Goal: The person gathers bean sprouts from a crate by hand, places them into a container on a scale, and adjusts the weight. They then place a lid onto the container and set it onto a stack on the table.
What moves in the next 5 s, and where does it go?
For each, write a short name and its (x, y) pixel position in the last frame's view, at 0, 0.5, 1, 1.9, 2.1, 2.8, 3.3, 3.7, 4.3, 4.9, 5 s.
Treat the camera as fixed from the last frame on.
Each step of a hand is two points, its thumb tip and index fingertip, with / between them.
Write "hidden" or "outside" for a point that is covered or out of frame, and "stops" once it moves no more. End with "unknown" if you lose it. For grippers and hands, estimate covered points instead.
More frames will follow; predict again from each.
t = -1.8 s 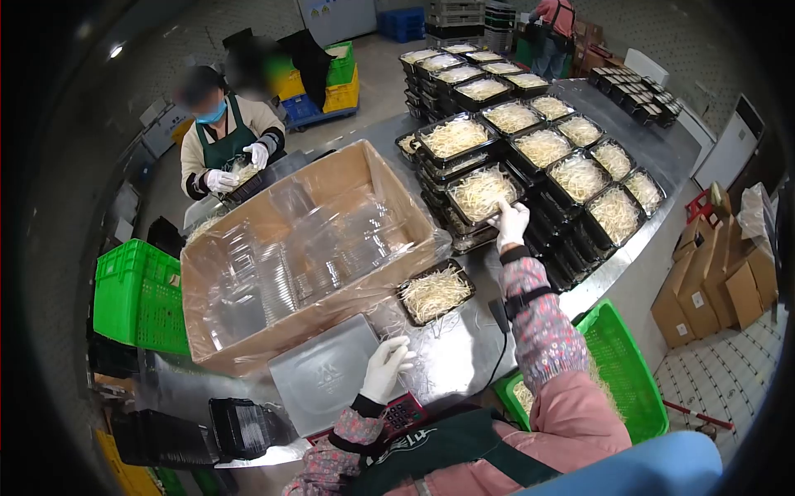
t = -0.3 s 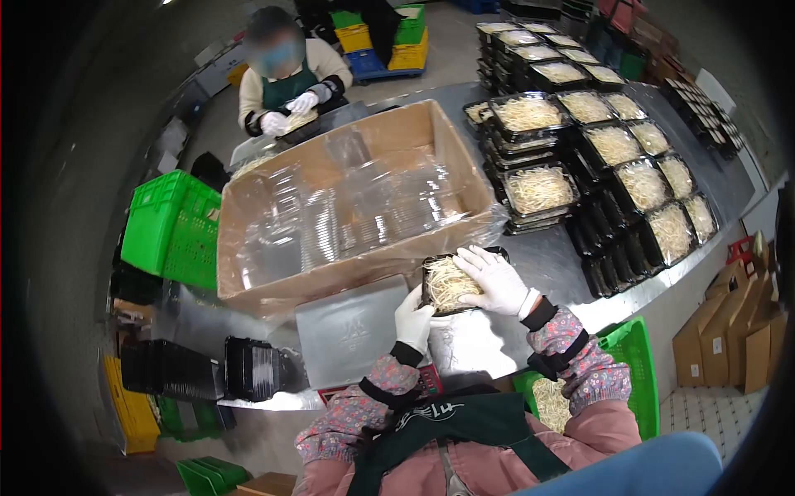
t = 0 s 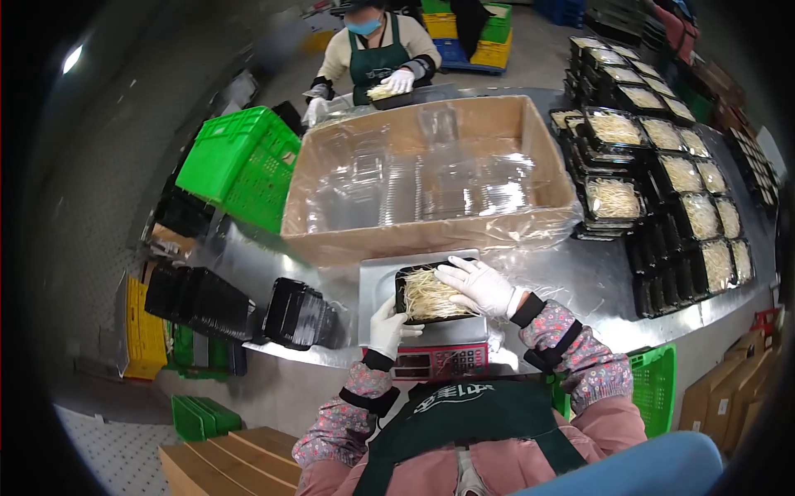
black tray of bean sprouts: (437, 293) (423, 294) (428, 295) (424, 293) (422, 279) (425, 287) stops
left hand: (403, 312)/(402, 291) (434, 309)/(433, 280) (426, 303)/(428, 272) (415, 302)/(411, 279) (411, 290)/(417, 273) (440, 297)/(440, 270) (595, 406)/(610, 392) stops
right hand: (453, 301)/(440, 273) (438, 308)/(435, 280) (468, 334)/(471, 302) (428, 297)/(424, 279) (419, 287)/(420, 273) (588, 386)/(616, 366) (617, 392)/(629, 393) (601, 379)/(601, 381) (599, 438)/(624, 416) (601, 420)/(612, 409) (608, 419)/(617, 412)

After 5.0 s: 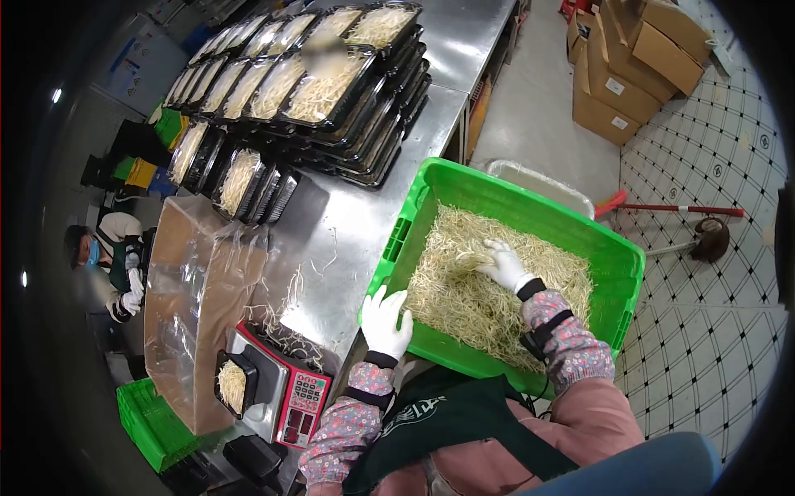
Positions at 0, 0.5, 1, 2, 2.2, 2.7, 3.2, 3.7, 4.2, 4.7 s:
black tray of bean sprouts: (234, 383) (234, 383) (234, 383) (234, 383) (234, 383) (239, 412) (240, 422) (220, 395) (212, 404) (232, 393)
handful of bean sprouts: (472, 259) (440, 263) (206, 393) hidden hidden hidden hidden hidden hidden hidden
clear plastic lid: hidden hidden hidden hidden hidden hidden hidden (197, 267) (146, 290) (229, 390)
left hand: (405, 312)/(404, 293) (317, 376)/(310, 361) (225, 441)/(215, 432) (205, 432)/(192, 426) (207, 406)/(191, 398) (247, 410)/(230, 400) (251, 419)/(231, 409) (232, 392)/(212, 382) (198, 444)/(195, 435) (220, 411)/(219, 409)
right hand: (480, 270)/(484, 252) (437, 277)/(441, 264) (212, 388)/(198, 379) (219, 328)/(201, 307) (207, 363)/(190, 344) (205, 404)/(202, 385) (241, 345)/(227, 331) (201, 246)/(197, 242) (144, 290)/(142, 284) (222, 364)/(215, 353)

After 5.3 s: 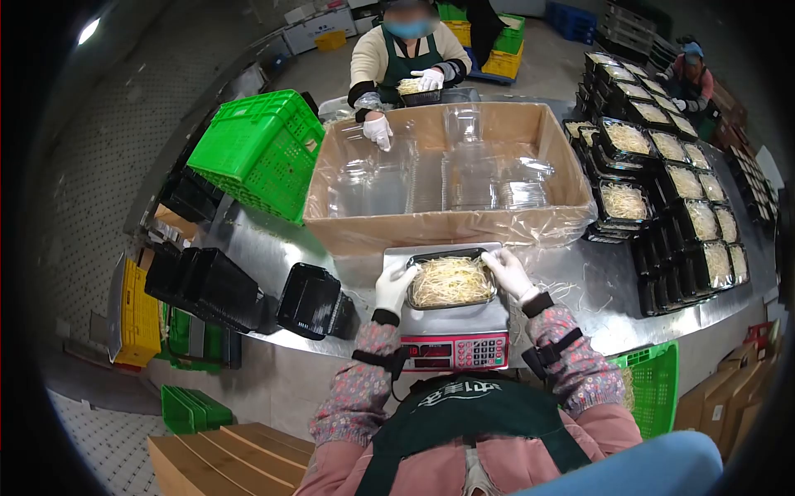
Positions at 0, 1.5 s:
black tray of bean sprouts: (451, 281) (544, 272)
clear plastic lid: (451, 277) (546, 269)
left hand: (413, 270)/(405, 262) (455, 295)/(462, 309)
right hand: (482, 258)/(488, 260) (566, 259)/(568, 251)

